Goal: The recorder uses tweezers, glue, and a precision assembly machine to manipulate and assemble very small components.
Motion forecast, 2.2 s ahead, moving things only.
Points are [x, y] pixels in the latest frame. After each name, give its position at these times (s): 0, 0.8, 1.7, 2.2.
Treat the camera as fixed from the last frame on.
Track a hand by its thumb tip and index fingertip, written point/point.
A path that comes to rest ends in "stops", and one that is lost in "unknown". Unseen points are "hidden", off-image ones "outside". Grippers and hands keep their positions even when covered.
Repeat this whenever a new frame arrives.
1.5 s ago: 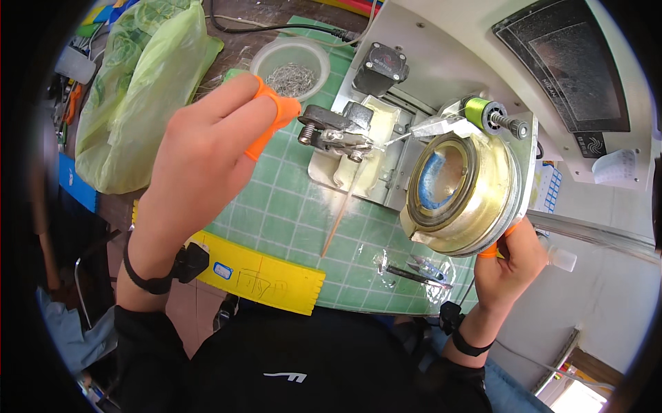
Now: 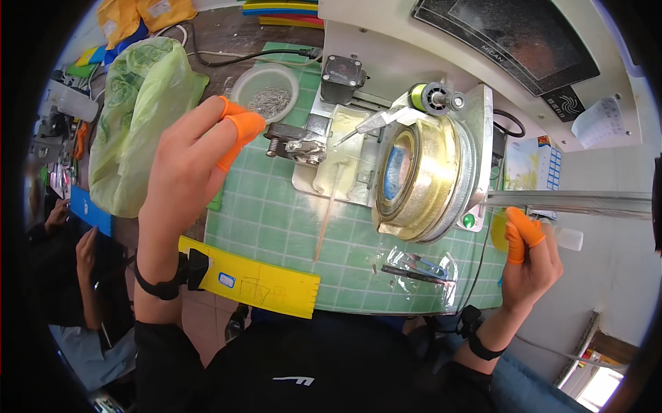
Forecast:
left hand: [243, 139]/[249, 124] [222, 142]/[226, 115] [192, 137]/[198, 114] [224, 125]/[232, 96]
right hand: [504, 225]/[516, 210] [527, 228]/[536, 216] [457, 310]/[477, 291] [335, 157]/[342, 135]

